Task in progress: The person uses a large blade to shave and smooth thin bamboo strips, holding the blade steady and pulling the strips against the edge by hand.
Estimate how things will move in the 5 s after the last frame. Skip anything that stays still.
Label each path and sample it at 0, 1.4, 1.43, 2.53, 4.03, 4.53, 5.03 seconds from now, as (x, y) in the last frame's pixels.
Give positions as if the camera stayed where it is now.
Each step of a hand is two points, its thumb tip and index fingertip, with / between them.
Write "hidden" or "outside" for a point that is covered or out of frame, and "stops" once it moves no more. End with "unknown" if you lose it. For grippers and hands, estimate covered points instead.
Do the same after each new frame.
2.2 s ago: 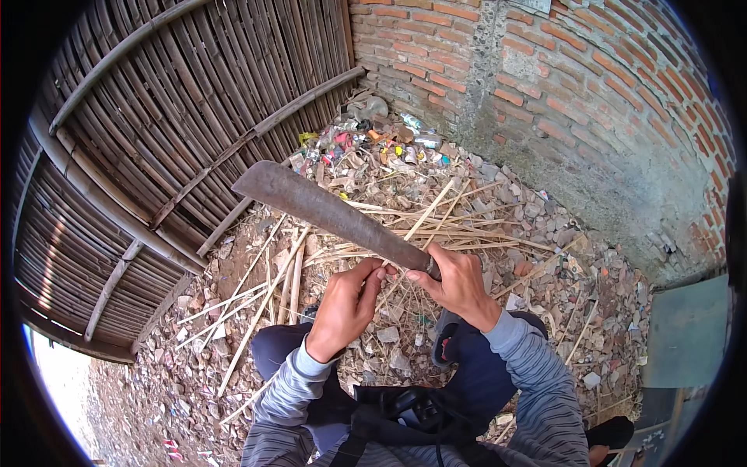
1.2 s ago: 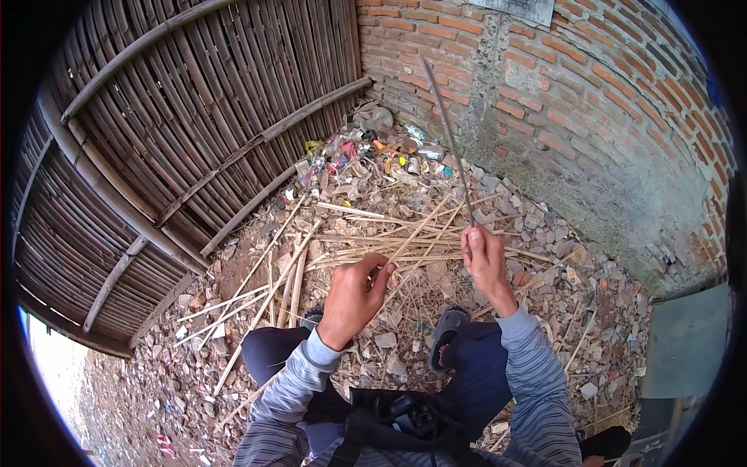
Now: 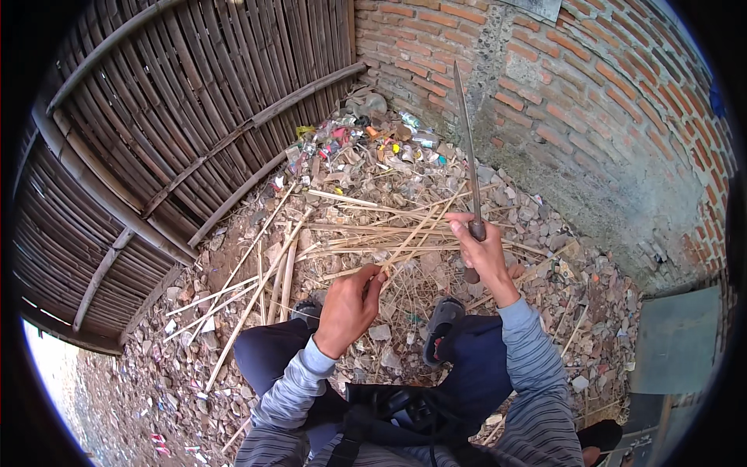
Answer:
large machete: (472, 173) (438, 211) (442, 202) (346, 256) (348, 248) (359, 216) (411, 175)
thin bamboo strip: (381, 271) (328, 130) (344, 129) (453, 133) (470, 132) (469, 126) (486, 147)
left hand: (380, 278)/(381, 276) (378, 256)/(389, 251) (377, 256)/(390, 252) (377, 280)/(379, 276) (375, 271)/(380, 271) (377, 268)/(380, 278) (383, 274)/(384, 282)
right hand: (455, 223)/(450, 221) (436, 250)/(418, 269) (441, 247)/(422, 267) (403, 289)/(426, 267) (405, 283)/(428, 255) (419, 260)/(438, 243) (451, 236)/(465, 229)

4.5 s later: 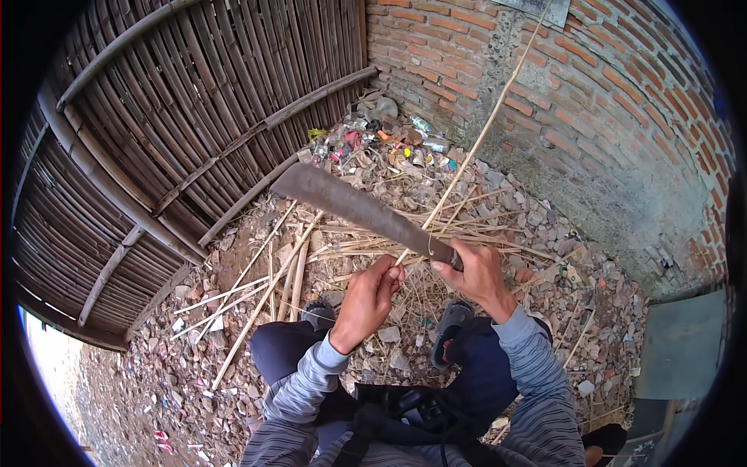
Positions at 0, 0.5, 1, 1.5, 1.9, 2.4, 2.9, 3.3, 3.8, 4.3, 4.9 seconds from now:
large machete: (376, 217) (426, 178) (545, 157) (524, 160) (472, 159) (474, 149) (484, 148) (441, 152) (368, 222) (364, 239) (367, 239)
thin bamboo strip: (483, 132) (499, 152) (434, 221) (417, 114) (505, 162) (501, 152) (486, 155) (429, 162) (414, 139) (470, 139) (469, 140)
left hand: (393, 268)/(396, 278) (398, 274)/(399, 282) (308, 336)/(311, 341) (370, 244)/(375, 251) (420, 278)/(434, 286) (418, 280)/(430, 293) (425, 289)/(434, 301) (428, 296)/(428, 291) (395, 271)/(402, 266) (388, 264)/(390, 265) (388, 262)/(389, 259)
right hand: (433, 261)/(451, 245) (464, 237)/(478, 232) (540, 190)/(539, 206) (495, 198)/(483, 196) (437, 244)/(430, 239) (441, 245)/(441, 247) (444, 254)/(436, 248) (432, 263)/(426, 256) (432, 270)/(451, 252) (420, 277)/(443, 253) (421, 276)/(448, 252)

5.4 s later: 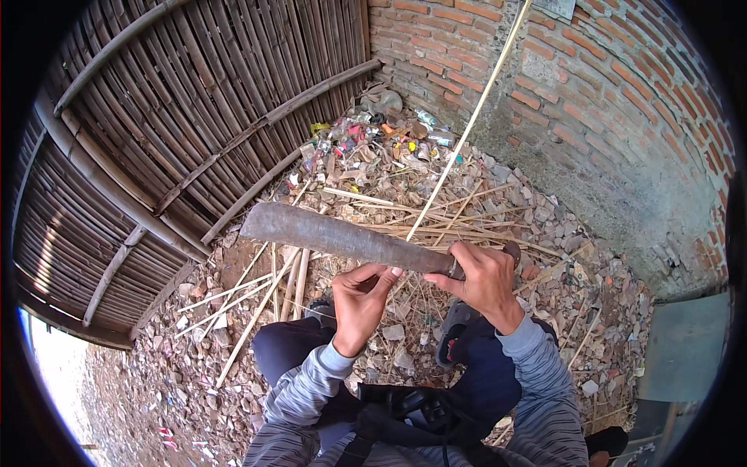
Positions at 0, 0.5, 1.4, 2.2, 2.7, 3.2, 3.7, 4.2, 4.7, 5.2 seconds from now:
large machete: (368, 245) (376, 231) (367, 248) (392, 190) (451, 137) (532, 120) (520, 141) (422, 144) (560, 95) (642, 114)
thin bamboo strip: (467, 132) (476, 131) (474, 130) (477, 128) (512, 129) (502, 171) (433, 220) (407, 250) (405, 233) (387, 247)
left hand: (397, 269)/(399, 272) (400, 271)/(397, 257) (401, 274)/(403, 268) (407, 277)/(406, 261) (409, 279)/(410, 265) (395, 273)/(396, 262) (359, 263)/(365, 255) (359, 239)/(367, 216) (408, 242)/(395, 203) (396, 248)/(390, 237)
right hand: (424, 280)/(456, 257) (434, 269)/(465, 245) (423, 278)/(455, 251) (450, 252)/(474, 230) (483, 217)/(502, 204) (540, 179)/(544, 191) (502, 213)/(502, 207) (438, 256)/(439, 250) (446, 161)/(423, 156) (489, 181)/(462, 166)

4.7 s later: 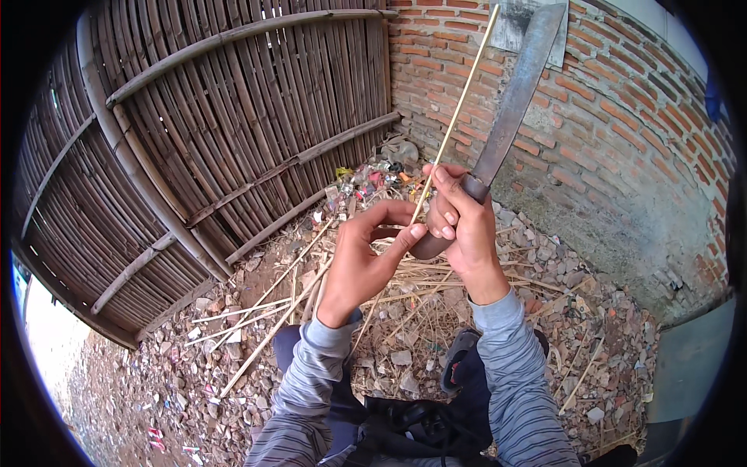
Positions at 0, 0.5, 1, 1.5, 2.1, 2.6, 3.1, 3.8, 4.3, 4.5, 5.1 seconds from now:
large machete: (503, 131) (545, 128) (519, 183) (400, 276) (390, 309) (388, 302) (391, 307) (386, 303) (414, 247) (397, 285) (458, 200)
thin bamboo strip: (414, 219) (403, 216) (385, 298) (417, 307) (425, 315) (422, 320) (420, 321) (416, 319) (412, 326) stops
left hand: (416, 225)/(409, 204) (408, 215)/(405, 214) (383, 306)/(388, 291) (408, 317)/(410, 309) (415, 325)/(424, 330) (416, 329)/(422, 331) (415, 328)/(419, 331) (413, 324)/(417, 331) (406, 334)/(410, 341) stops
right hand: (438, 174)/(425, 173) (455, 176)/(444, 173) (515, 272)/(492, 283) (458, 317)/(485, 299) (451, 327)/(478, 302) (451, 326)/(478, 302) (449, 324)/(474, 300) (444, 323)/(468, 298) (465, 296)/(482, 281) (458, 308)/(475, 284) (484, 280)/(478, 290)

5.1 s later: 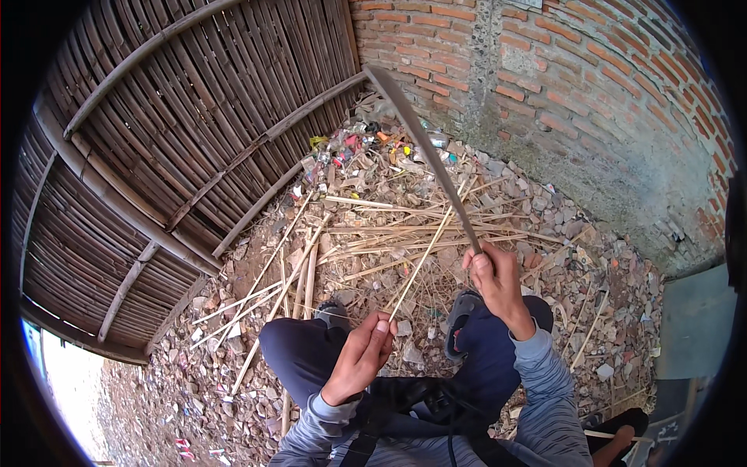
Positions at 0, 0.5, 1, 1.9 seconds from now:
large machete: (434, 161) (361, 307) (358, 299) (350, 305)
right hand: (474, 255)/(469, 264) (422, 332)/(445, 302) (425, 325)/(444, 297) (416, 327)/(433, 295)

